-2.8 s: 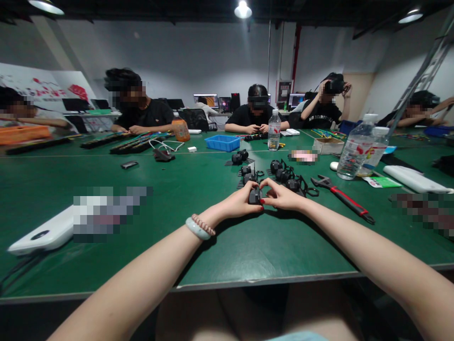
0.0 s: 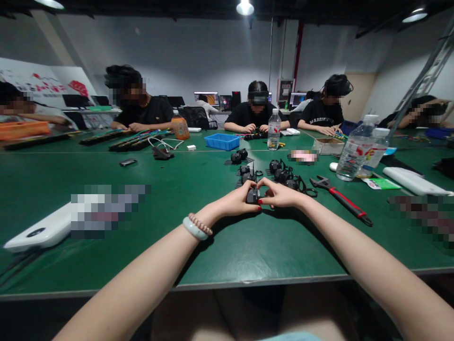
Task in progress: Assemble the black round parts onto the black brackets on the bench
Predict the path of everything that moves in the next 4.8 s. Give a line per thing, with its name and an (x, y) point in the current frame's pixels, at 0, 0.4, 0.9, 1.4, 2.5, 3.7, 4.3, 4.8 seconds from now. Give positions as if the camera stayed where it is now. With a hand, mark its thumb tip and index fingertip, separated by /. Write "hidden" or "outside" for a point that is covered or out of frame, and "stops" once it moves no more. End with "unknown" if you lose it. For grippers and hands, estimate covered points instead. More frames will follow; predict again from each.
right hand: (261, 204)/(259, 192) (261, 201)/(258, 193) (261, 198)/(258, 193) (260, 194)/(261, 197) (262, 204)/(260, 188) (262, 204)/(259, 191) (261, 200)/(259, 192) (261, 196)/(260, 195)

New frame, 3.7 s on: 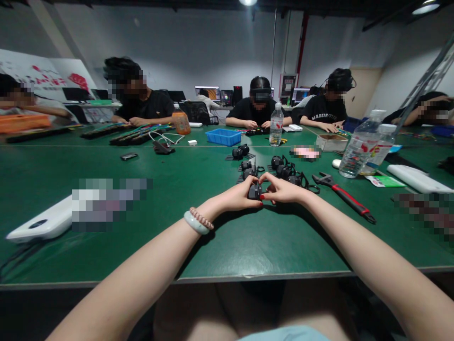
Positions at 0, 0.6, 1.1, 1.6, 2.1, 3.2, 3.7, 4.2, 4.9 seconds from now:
right hand: (263, 199)/(260, 187) (263, 195)/(261, 188) (262, 192)/(261, 190) (262, 190)/(260, 188) (264, 202)/(261, 186) (262, 192)/(260, 189) (262, 190)/(261, 191) (262, 191)/(261, 190) (263, 201)/(261, 187)

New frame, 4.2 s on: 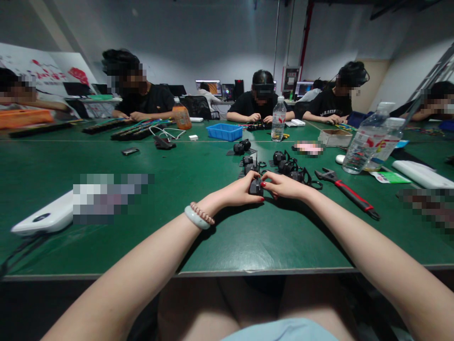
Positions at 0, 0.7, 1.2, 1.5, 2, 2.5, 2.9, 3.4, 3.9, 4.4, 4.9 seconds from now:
right hand: (264, 186)/(262, 185) (264, 196)/(263, 182) (264, 191)/(261, 183) (264, 188)/(261, 184) (264, 187)/(262, 182) (266, 197)/(262, 182) (264, 194)/(261, 183) (264, 190)/(261, 184) (264, 188)/(261, 185) (265, 192)/(261, 181) (265, 197)/(262, 182)

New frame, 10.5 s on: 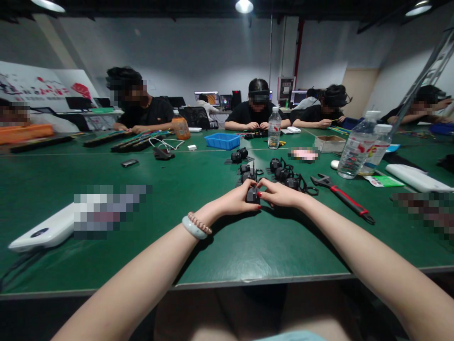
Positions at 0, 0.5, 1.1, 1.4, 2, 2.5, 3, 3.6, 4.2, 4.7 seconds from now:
right hand: (260, 196)/(258, 192) (259, 195)/(257, 192) (257, 197)/(256, 194) (257, 197)/(255, 194) (257, 197)/(255, 194) (257, 196)/(255, 194) (257, 195)/(255, 194) (257, 194)/(256, 195) (258, 200)/(256, 189) (261, 207)/(256, 191)

